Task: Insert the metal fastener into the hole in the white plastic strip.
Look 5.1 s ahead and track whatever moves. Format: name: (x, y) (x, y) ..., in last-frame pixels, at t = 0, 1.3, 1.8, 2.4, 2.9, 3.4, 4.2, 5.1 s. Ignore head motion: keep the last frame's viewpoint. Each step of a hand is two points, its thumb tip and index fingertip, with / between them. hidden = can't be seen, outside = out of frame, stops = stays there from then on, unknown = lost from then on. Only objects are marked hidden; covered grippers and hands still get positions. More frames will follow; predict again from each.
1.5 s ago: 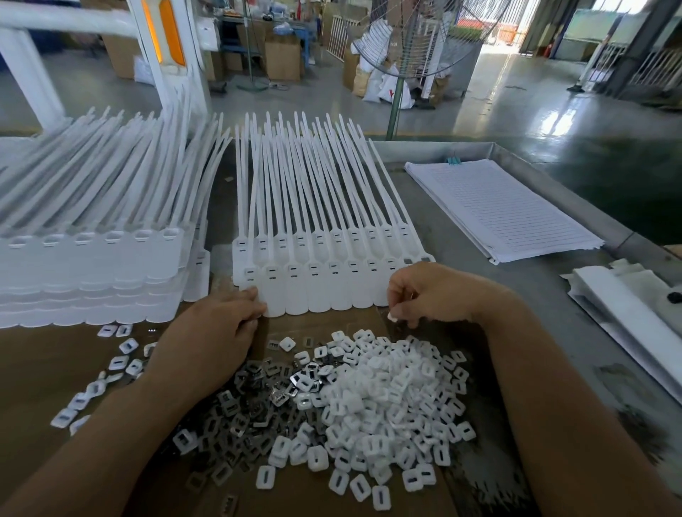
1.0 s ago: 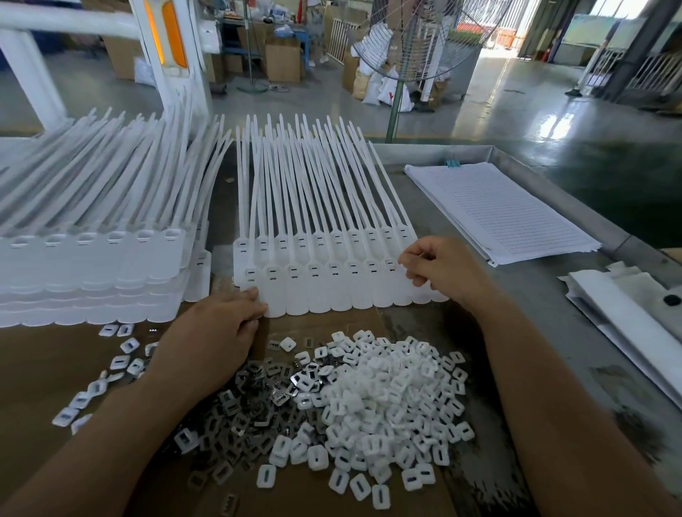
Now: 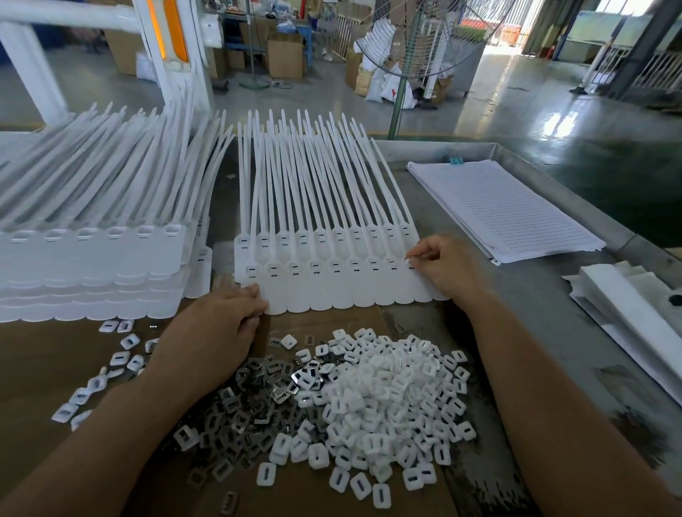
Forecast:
small white plastic cap: hidden hidden hidden (381, 341) (396, 284) (430, 255) stops
left hand: (256, 307)/(274, 292) (257, 310)/(275, 293) (258, 307)/(274, 290) (255, 310)/(272, 293) (257, 308)/(273, 290) (257, 308)/(273, 293) (256, 311)/(272, 295) (254, 297)/(251, 275)
right hand: (407, 258)/(406, 257) (407, 260)/(409, 253) (403, 267)/(400, 262) (377, 348)/(373, 337) (397, 284)/(390, 283) (427, 252)/(425, 250) (425, 259)/(427, 249) (432, 288)/(431, 271)

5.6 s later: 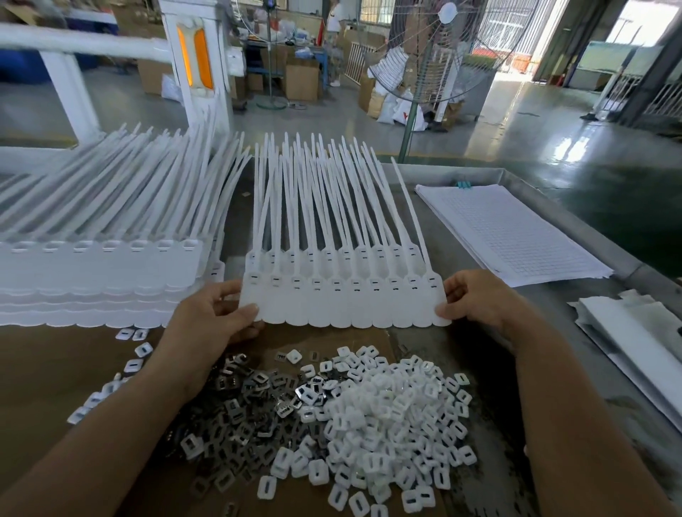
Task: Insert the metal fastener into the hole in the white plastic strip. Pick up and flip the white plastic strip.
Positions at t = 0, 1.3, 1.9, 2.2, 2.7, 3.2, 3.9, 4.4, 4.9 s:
white plastic seal strip sheet: (341, 293) (344, 264) (345, 270) (345, 270) (346, 269) (343, 263) stops
white plastic seal strip sheet: (80, 257) (80, 257) (80, 257) (80, 257) (80, 257) (59, 276) (114, 285) (210, 279) (314, 252)
left hand: (254, 306)/(248, 278) (261, 274)/(270, 252) (252, 288)/(259, 279) (237, 298)/(242, 287) (229, 292)/(234, 282) (177, 264)/(192, 266) (253, 283)/(255, 288) (317, 321)/(315, 308) (210, 271)/(210, 261)
right hand: (433, 316)/(436, 298) (427, 271)/(428, 259) (432, 270)/(436, 260) (434, 277)/(438, 267) (436, 278)/(440, 267) (434, 278)/(440, 266) (394, 261)/(390, 261) (330, 293)/(327, 288) (420, 263)/(418, 262)

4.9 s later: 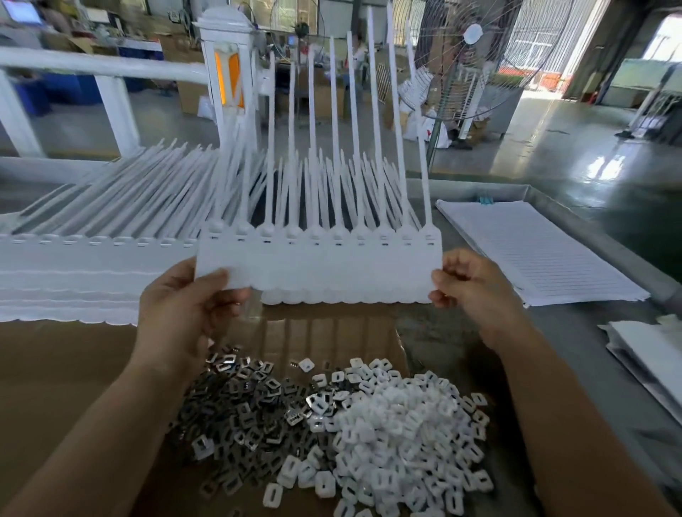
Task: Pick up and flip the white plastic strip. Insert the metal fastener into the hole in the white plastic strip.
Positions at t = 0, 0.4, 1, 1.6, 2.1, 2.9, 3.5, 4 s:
white plastic seal strip sheet: (320, 254) (346, 283) (357, 292) (359, 302) stops
small metal fastener: hidden hidden hidden hidden hidden (317, 366) (326, 319) (276, 291)
left hand: (225, 271)/(225, 260) (260, 291)/(260, 261) (267, 300)/(268, 286) (274, 312)/(293, 297) (270, 314)/(293, 298) (280, 313)/(296, 299) (284, 316)/(300, 310) (283, 324)/(297, 318)
right hand: (431, 273)/(428, 271) (440, 300)/(441, 295) (452, 304)/(453, 300) (453, 323)/(458, 316) (386, 297)/(384, 290) (313, 359)/(315, 357) (326, 314)/(324, 320) (286, 287)/(274, 298)

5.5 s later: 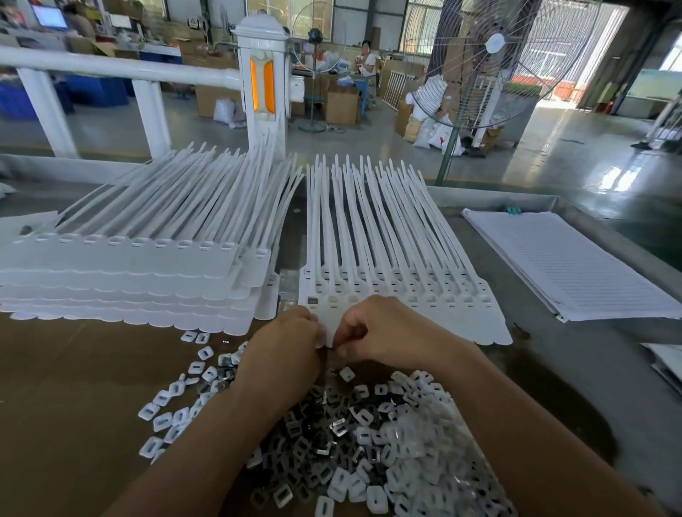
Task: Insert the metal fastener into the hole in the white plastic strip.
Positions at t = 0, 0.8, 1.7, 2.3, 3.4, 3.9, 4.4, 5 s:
small metal fastener: (334, 350) (339, 360) (335, 301) stops
small metal fastener: hidden hidden hidden hidden hidden (367, 323) (360, 292) (353, 295)
right hand: (329, 350)/(324, 345) (339, 352)/(336, 349) (333, 295)/(331, 297) (334, 294)/(332, 292) (338, 365)/(342, 369) (359, 315)/(362, 320) (357, 293)/(357, 294) (351, 293)/(347, 289)

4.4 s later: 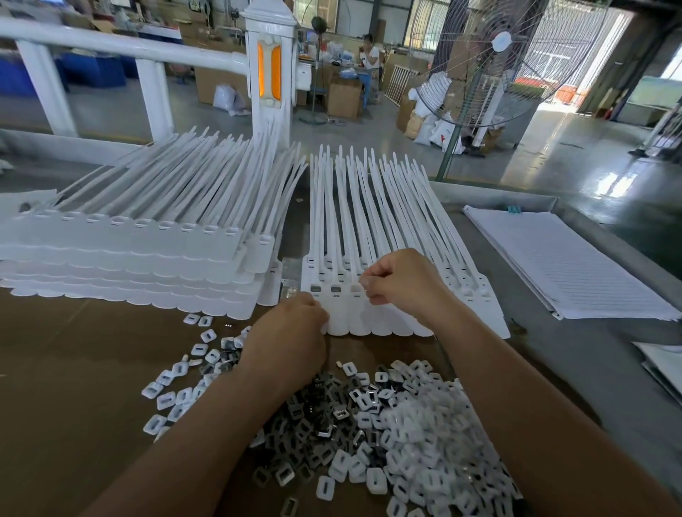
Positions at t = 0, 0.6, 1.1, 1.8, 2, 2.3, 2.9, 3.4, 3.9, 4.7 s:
small metal fastener: hidden hidden hidden hidden hidden hidden hidden (335, 367) (380, 282) (375, 290)
right hand: (358, 283)/(357, 284) (351, 283)/(347, 279) (350, 288)/(349, 279) (383, 300)/(347, 277) (384, 292)/(354, 277) (347, 321)/(335, 310) (324, 390)/(313, 371) (332, 358)/(326, 361) (383, 278)/(382, 286) (377, 283)/(381, 289)

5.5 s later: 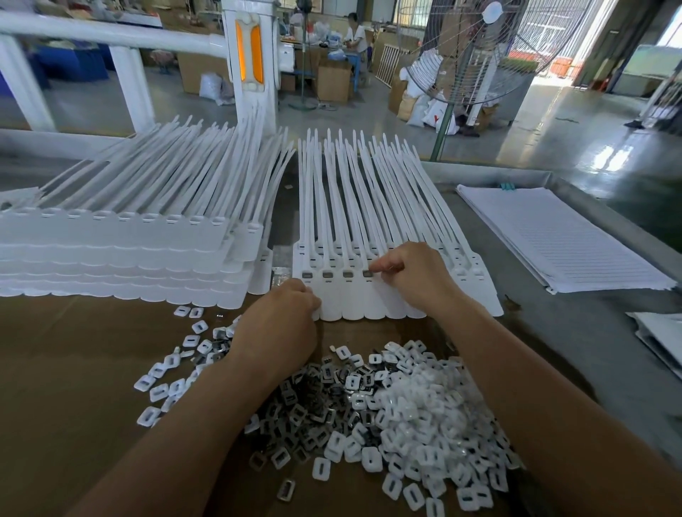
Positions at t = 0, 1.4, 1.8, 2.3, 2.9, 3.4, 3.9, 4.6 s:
small metal fastener: hidden hidden (332, 336) (387, 267) stops
right hand: (385, 267)/(368, 261) (320, 371)/(312, 361) (330, 338)/(328, 334) (389, 260)/(382, 262) (390, 266)/(383, 275) (386, 263)/(384, 260) (361, 287)/(361, 281) (319, 359)/(311, 358)

